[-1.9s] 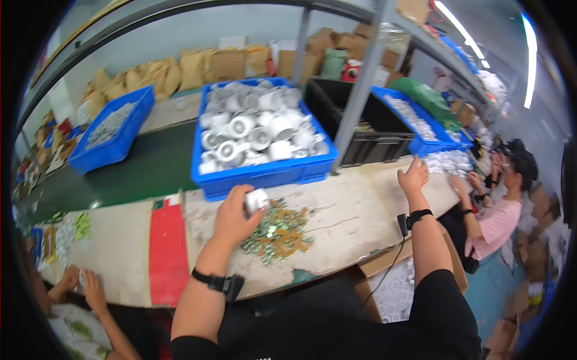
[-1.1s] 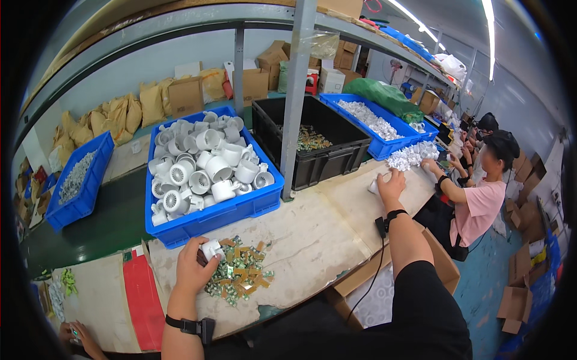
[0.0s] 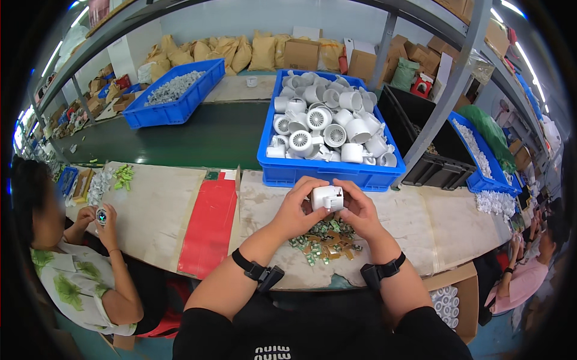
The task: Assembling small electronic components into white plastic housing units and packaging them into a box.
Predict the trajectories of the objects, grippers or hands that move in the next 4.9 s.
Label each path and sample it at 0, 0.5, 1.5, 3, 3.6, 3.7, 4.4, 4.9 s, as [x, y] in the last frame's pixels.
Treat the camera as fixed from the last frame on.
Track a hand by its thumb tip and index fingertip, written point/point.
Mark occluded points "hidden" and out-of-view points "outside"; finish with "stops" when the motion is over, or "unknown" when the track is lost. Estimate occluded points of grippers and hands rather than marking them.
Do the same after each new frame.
white plastic fan housing: [325, 198] [325, 199] [308, 217] [310, 212] [311, 215] [311, 216] [289, 208] [182, 189]
small green circuit board: hidden hidden [349, 212] [330, 206] [330, 211] [330, 211] [241, 201] [197, 194]
left hand: [325, 210]/[327, 186] [329, 214]/[328, 184] [303, 184]/[316, 189] [322, 208]/[325, 202] [323, 212]/[323, 209] [324, 212]/[324, 208] [298, 206]/[295, 204] [195, 198]/[191, 190]
right hand: [339, 213]/[335, 180] [332, 218]/[336, 186] [344, 216]/[339, 210] [330, 210]/[332, 208] [332, 215]/[335, 215] [333, 215]/[336, 215] [324, 212]/[324, 208] [320, 215]/[324, 218]

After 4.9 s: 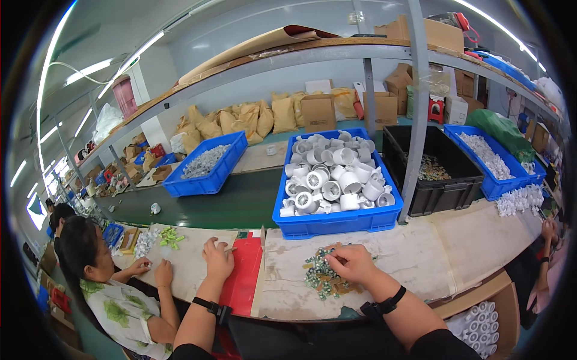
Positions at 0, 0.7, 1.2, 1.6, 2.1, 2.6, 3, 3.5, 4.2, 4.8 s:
white plastic fan housing: hidden [300, 206] [328, 241] [325, 236] [331, 247] [331, 242] [333, 245] [335, 240] [332, 253] [326, 255]
small white motor insert with wires: hidden hidden [481, 236] [481, 236] [500, 234] [338, 243] [327, 243] hidden hidden hidden
left hand: [230, 253]/[227, 246] [317, 209]/[300, 193] [343, 247]/[337, 232] [334, 242]/[327, 226] [338, 256]/[334, 238] [341, 246]/[343, 231] [350, 254]/[354, 237] [351, 250]/[353, 232] [339, 242]/[348, 233] [329, 230]/[335, 225]
right hand: [328, 258]/[333, 261] [344, 241]/[348, 246] [352, 239]/[355, 245] [349, 243]/[352, 239] [492, 238]/[509, 228] [352, 255]/[347, 229] [341, 267]/[345, 226] [353, 252]/[352, 230] [347, 254]/[345, 235] [375, 263]/[370, 258]

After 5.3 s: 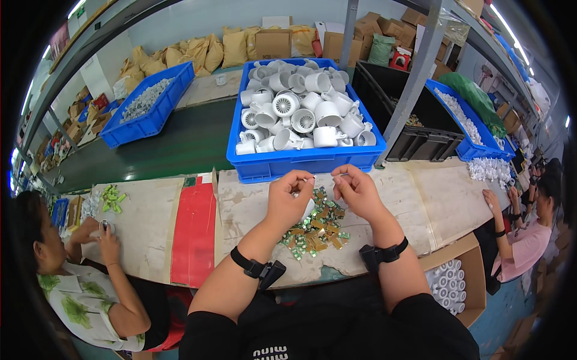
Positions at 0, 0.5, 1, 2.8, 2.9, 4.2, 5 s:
white plastic fan housing: [307, 208] [301, 199] [305, 204] [150, 222] stops
white plastic fan housing: hidden hidden hidden hidden hidden [310, 186] [290, 171]
small green circuit board: [336, 178] [325, 185] [326, 192] [147, 200] stops
left hand: [311, 180]/[311, 178] [316, 188]/[314, 185] [317, 197]/[318, 193] [269, 128]/[277, 105] [272, 122]/[283, 99] [311, 186]/[305, 171] [305, 176]/[281, 156]
right hand: [334, 182]/[332, 180] [328, 189]/[327, 185] [328, 195]/[331, 197] [328, 177]/[330, 179] [329, 175]/[331, 177] [326, 187]/[328, 187] [325, 189]/[327, 189]

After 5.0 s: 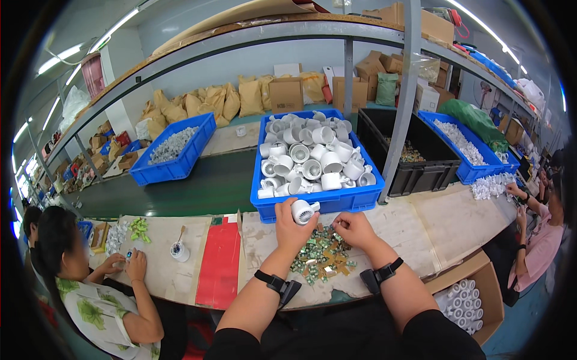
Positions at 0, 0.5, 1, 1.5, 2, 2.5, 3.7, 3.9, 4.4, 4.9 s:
white plastic fan housing: [303, 211] [300, 211] [311, 210] [311, 211] [310, 211] [311, 213] [308, 214] [308, 215] [302, 215] [317, 215]
left hand: [316, 215]/[295, 199] [315, 212]/[293, 201] [324, 213]/[300, 197] [324, 215]/[301, 197] [324, 216]/[302, 197] [326, 218]/[302, 197] [323, 219]/[295, 194] [321, 220]/[295, 196] [312, 220]/[296, 198] [318, 219]/[316, 202]
right hand: [334, 226]/[336, 226] [334, 226]/[336, 226] [341, 224]/[343, 225] [338, 225]/[340, 226] [336, 227]/[339, 228] [335, 229]/[338, 228] [333, 231]/[335, 230] [332, 231]/[334, 231] [340, 224]/[341, 221] [459, 212]/[467, 205]

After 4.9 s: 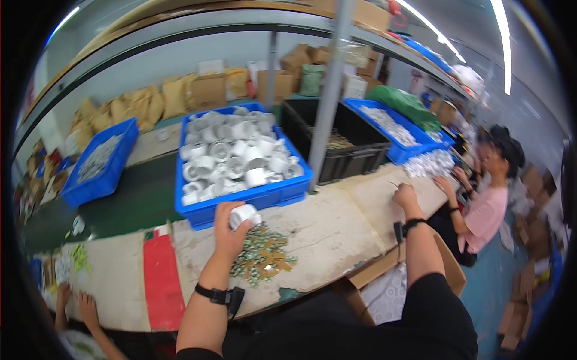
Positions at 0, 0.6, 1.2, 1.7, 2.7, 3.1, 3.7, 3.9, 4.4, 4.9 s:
white plastic fan housing: [243, 217] [250, 221] [249, 234] [246, 240] [250, 237] [251, 236] [247, 238] [199, 256] [118, 280] [118, 283]
small white motor insert with wires: [399, 189] [262, 219] hidden hidden hidden hidden hidden hidden hidden hidden
small green circuit board: hidden hidden hidden [276, 240] [267, 226] [269, 228] [262, 227] [220, 243] [141, 269] [134, 266]
left hand: [246, 220]/[240, 203] [240, 222]/[247, 206] [253, 230]/[256, 200] [237, 212]/[245, 207] [261, 229]/[261, 227] [264, 229]/[263, 228] [259, 229]/[257, 231] [232, 237]/[231, 236] [149, 282]/[127, 267] [227, 184]/[223, 177]
right hand: [390, 192]/[397, 184] [261, 231]/[258, 207] [265, 243]/[261, 198] [276, 243]/[276, 234] [271, 221]/[273, 222] [273, 223]/[276, 225] [267, 228]/[270, 228] [267, 226]/[267, 224] [260, 232]/[262, 234] [262, 227]/[265, 228]

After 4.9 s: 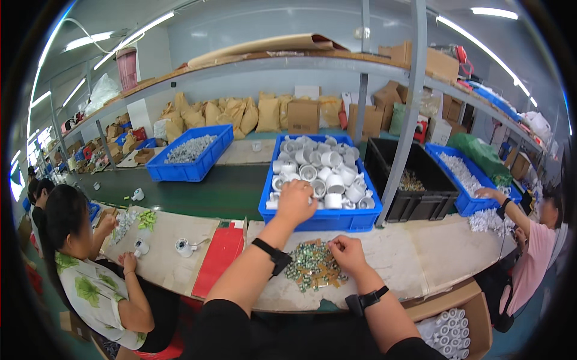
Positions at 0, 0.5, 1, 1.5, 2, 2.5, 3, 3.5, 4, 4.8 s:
white plastic fan housing: hidden [313, 234] [322, 238] [315, 232] [317, 235] [316, 235] [320, 237] [321, 240] [323, 239] [329, 241]
left hand: [311, 201]/[308, 193] [312, 234]/[307, 214] [322, 250]/[318, 226] [321, 242]/[309, 222] [321, 238]/[310, 234] [321, 245]/[309, 226] [324, 249]/[314, 228] [321, 244]/[318, 231] [314, 236]/[316, 229] [319, 236]/[319, 239]
right hand: [330, 245]/[332, 246] [327, 248]/[330, 249] [327, 251]/[335, 229] [330, 248]/[332, 247] [329, 251]/[330, 251] [328, 252]/[329, 252] [327, 252]/[329, 252] [328, 254]/[329, 253] [329, 251]/[330, 250] [323, 251]/[335, 227]

